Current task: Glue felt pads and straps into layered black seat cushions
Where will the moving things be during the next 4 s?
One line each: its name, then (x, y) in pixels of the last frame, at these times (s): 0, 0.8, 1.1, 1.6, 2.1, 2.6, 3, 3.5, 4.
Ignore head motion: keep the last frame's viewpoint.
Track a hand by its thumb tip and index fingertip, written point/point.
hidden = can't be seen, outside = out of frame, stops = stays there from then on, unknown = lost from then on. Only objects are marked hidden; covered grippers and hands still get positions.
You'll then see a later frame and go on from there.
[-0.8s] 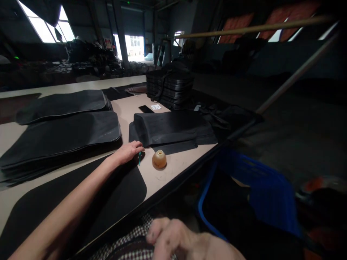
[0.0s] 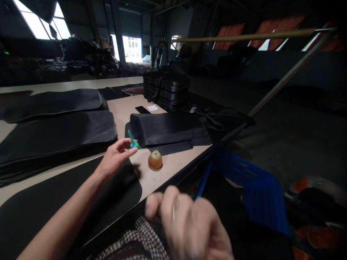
amber glue squeeze bottle: (155, 160) (155, 160) (155, 161) (158, 162) (158, 162) (158, 159) (148, 174) (85, 249) (90, 223)
green nozzle cap: (133, 143) (170, 167) (166, 149) (157, 151) (157, 150) (155, 150) (142, 157) (58, 251) (71, 223)
left hand: (137, 150)/(136, 143) (164, 172)/(167, 157) (156, 167)/(151, 147) (162, 167)/(160, 151) (158, 164)/(159, 154) (163, 165)/(159, 152) (152, 181)/(153, 165) outside outside/(89, 235)
right hand: (170, 207)/(158, 209) (163, 167)/(164, 163) (163, 154)/(165, 145) (158, 154)/(156, 150) (154, 154)/(158, 154) (159, 156)/(162, 145) (145, 160)/(137, 148) unknown

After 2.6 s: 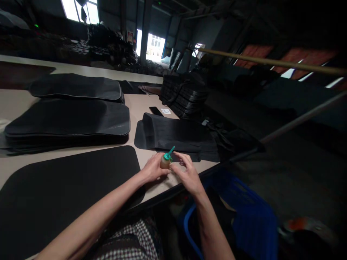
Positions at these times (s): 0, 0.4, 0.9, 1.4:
amber glue squeeze bottle: (165, 164) (159, 176) (110, 226) (112, 205)
green nozzle cap: (168, 155) (162, 162) (79, 257) (91, 221)
left hand: (171, 171)/(170, 158) (170, 189)/(169, 172) outside outside/(106, 229)
right hand: (172, 163)/(175, 152) (168, 168)/(159, 153) unknown

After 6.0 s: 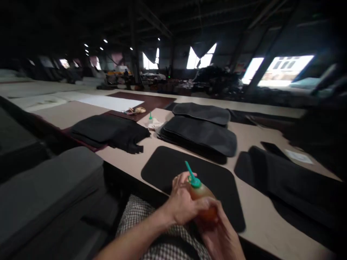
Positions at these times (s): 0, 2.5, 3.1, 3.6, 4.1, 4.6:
amber glue squeeze bottle: (204, 204) hidden (227, 180) (192, 162) (161, 163) (168, 152)
green nozzle cap: (194, 180) hidden (207, 174) (177, 161) (151, 164) (159, 152)

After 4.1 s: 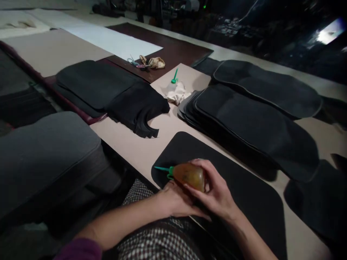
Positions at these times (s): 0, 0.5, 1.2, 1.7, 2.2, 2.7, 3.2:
amber glue squeeze bottle: (190, 177) (202, 154) (258, 173) outside outside outside (224, 240)
green nozzle cap: (170, 172) (184, 149) (236, 160) (331, 230) outside outside (198, 218)
right hand: (187, 184)/(192, 164) (197, 160)/(206, 145) (251, 175)/(266, 163) outside outside outside (216, 242)/(232, 227)

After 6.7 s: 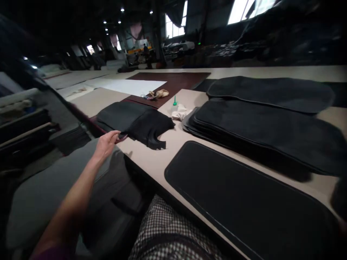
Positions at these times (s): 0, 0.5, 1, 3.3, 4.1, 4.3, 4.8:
gray felt pad: (57, 188) (57, 188) (54, 194) (245, 203) (244, 200) stops
left hand: (117, 135)/(120, 134) (110, 167)/(109, 167) (83, 155)/(86, 157) (187, 162)/(180, 158) (187, 162)/(180, 157) (187, 163)/(181, 158) (188, 159)/(180, 156)

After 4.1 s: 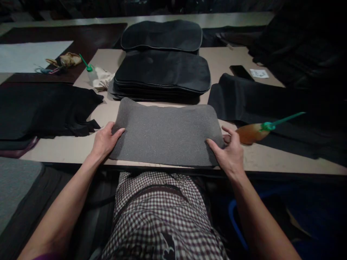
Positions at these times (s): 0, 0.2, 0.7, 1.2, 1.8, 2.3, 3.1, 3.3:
left hand: (123, 129)/(117, 128) (124, 130)/(118, 129) (122, 127)/(115, 127) (122, 130)/(116, 127) (121, 130)/(114, 127) (122, 130)/(116, 127) (123, 131)/(117, 123) (122, 131)/(115, 121)
right hand: (208, 140)/(223, 127) (208, 140)/(223, 128) (209, 139)/(223, 125) (206, 142)/(219, 128) (204, 142)/(221, 129) (202, 143)/(217, 129) (192, 156)/(189, 148) (193, 156)/(190, 148)

